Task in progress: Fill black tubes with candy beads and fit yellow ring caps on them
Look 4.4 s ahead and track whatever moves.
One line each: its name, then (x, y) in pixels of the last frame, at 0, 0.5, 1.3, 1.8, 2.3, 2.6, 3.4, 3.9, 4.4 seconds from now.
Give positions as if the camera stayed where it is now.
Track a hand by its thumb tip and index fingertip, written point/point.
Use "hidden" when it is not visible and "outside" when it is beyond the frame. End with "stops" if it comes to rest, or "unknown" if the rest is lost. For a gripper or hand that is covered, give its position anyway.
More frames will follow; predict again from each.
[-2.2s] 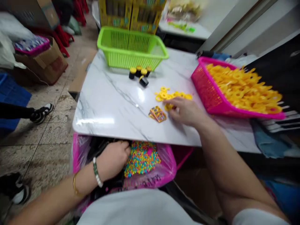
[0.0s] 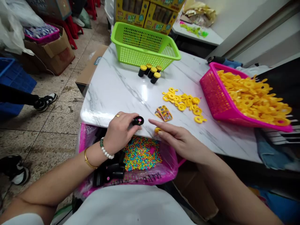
black tube: (137, 121) (134, 123) (134, 123) (136, 123) (134, 124) (135, 124) (136, 128) (167, 83) (161, 78)
yellow ring cap: (157, 130) (139, 121) (139, 121) (139, 121) (138, 123) (139, 123) (140, 126) (171, 79) (164, 74)
left hand: (140, 124)/(139, 116) (138, 124)/(138, 119) (139, 125)/(138, 124) (140, 123)/(142, 118) (142, 128)/(145, 124) (142, 127)/(143, 126) (142, 131)/(140, 126) (140, 133)/(138, 126) (129, 143)/(125, 146)
right hand: (159, 132)/(148, 121) (140, 120)/(137, 116) (138, 120)/(137, 119) (138, 120)/(142, 118) (136, 122)/(141, 121) (146, 123)/(144, 116) (138, 119)/(140, 117) (167, 84)/(169, 81) (169, 96)/(172, 93)

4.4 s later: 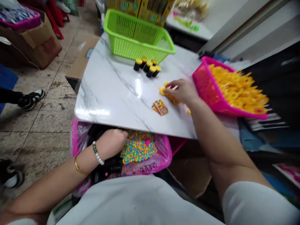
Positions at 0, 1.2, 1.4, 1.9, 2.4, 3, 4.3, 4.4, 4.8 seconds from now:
black tube: hidden hidden hidden (140, 149) (138, 151) (135, 148) (129, 123) stops
yellow ring cap: hidden (172, 91) (177, 84) (197, 99) (182, 120) (174, 124) (134, 121) stops
left hand: (127, 140)/(123, 143) (131, 149)/(138, 151) (131, 144)/(129, 144) (139, 155)/(141, 146) (137, 152)/(139, 148) (134, 152)/(137, 147) (132, 124)/(132, 120) (132, 126)/(132, 122) (137, 120)/(137, 122)
right hand: (164, 91)/(166, 88) (172, 94)/(174, 91) (176, 86)/(177, 84) (191, 103)/(192, 103) (180, 121)/(175, 118) (178, 123)/(177, 119) (131, 120)/(134, 117) stops

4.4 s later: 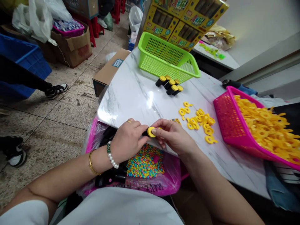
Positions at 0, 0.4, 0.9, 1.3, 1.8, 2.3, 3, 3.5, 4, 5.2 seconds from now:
black tube: (145, 133) (145, 132) (148, 135) (149, 137) (145, 130) (146, 134) (147, 135) (145, 134) (154, 103) (162, 91)
yellow ring cap: (151, 132) (152, 132) (153, 135) (153, 134) (151, 128) (151, 132) (151, 133) (150, 132) (159, 99) (166, 87)
left hand: (147, 137)/(147, 132) (154, 132)/(153, 134) (149, 139)/(155, 132) (153, 129)/(151, 136) (151, 136)/(152, 130) (151, 136)/(151, 132) (150, 137)/(149, 131) (147, 136)/(145, 132) (148, 136)/(147, 133) (129, 160)/(128, 161)
right hand: (149, 130)/(152, 130) (151, 129)/(153, 129) (152, 130)/(153, 130) (151, 129)/(154, 128) (148, 131)/(152, 127) (159, 126)/(150, 123) (145, 130)/(147, 131) (152, 136)/(149, 127) (157, 102)/(158, 98) (207, 107)/(206, 107)

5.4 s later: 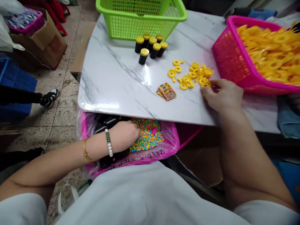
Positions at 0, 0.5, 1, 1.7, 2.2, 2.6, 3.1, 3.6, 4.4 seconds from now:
black tube: hidden hidden hidden hidden (150, 134) (135, 107) (143, 117) (134, 106) (138, 112)
yellow ring cap: (205, 84) (248, 98) (178, 135) (195, 133) (183, 129) (183, 114) (182, 110) (139, 105) (138, 106)
left hand: (132, 133)/(131, 136) (123, 137)/(122, 139) (128, 140)/(131, 139) (143, 142)/(142, 144) (148, 139)/(156, 132) (134, 109)/(135, 101) (136, 115)/(145, 110) (135, 109)/(134, 102) (136, 100)/(137, 108)
right hand: (202, 89)/(211, 81) (245, 101)/(253, 100) (179, 133)/(179, 136) (192, 130)/(194, 132) (182, 126)/(179, 125) (184, 115)/(181, 111) (182, 112)/(184, 107) (138, 102)/(136, 93) (131, 98)/(141, 102)

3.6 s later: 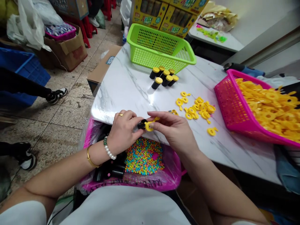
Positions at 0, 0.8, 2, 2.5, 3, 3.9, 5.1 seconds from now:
black tube: (142, 124) (145, 131) (142, 128) (162, 95) (167, 92) stops
yellow ring cap: (150, 126) (147, 126) (145, 125) (165, 91) (171, 88) stops
yellow ring cap: hidden hidden hidden hidden (180, 101) (187, 94) (162, 137)
left hand: (143, 127)/(143, 121) (146, 120)/(146, 127) (142, 132)/(147, 130) (143, 144)/(140, 148) (125, 141)/(127, 139) (136, 164)/(140, 154) (147, 132)/(148, 126)
right hand: (150, 123)/(149, 115) (144, 118)/(151, 123) (141, 123)/(145, 121) (159, 91)/(166, 91) (178, 105)/(185, 104) (189, 104)/(187, 100) (168, 139)/(164, 140)

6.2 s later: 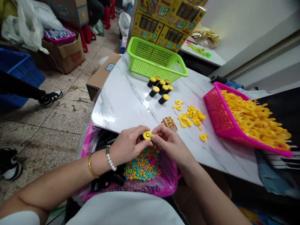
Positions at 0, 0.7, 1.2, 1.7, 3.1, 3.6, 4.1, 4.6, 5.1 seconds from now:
black tube: (143, 137) (142, 138) (151, 101) stops
yellow ring cap: (148, 135) (146, 135) (155, 98) stops
black tube: hidden hidden hidden hidden (145, 164) (141, 133) (141, 134) (141, 131) (141, 133)
yellow ring cap: hidden hidden hidden (187, 122) (210, 131) (149, 135) (145, 133) (144, 131) (145, 134)
left hand: (151, 139)/(150, 131) (146, 136)/(148, 134) (129, 158)/(126, 160) (124, 150)/(120, 153) (141, 167)/(150, 165) (143, 135)/(143, 130) (143, 137)/(141, 134) (149, 134)/(148, 134) (145, 142)/(148, 133)
right hand: (151, 134)/(154, 135) (145, 140)/(148, 131) (159, 105)/(164, 100) (183, 123)/(186, 121) (209, 133)/(214, 130) (150, 132)/(152, 132) (145, 125)/(151, 129) (143, 127)/(149, 128) (139, 133)/(145, 131)

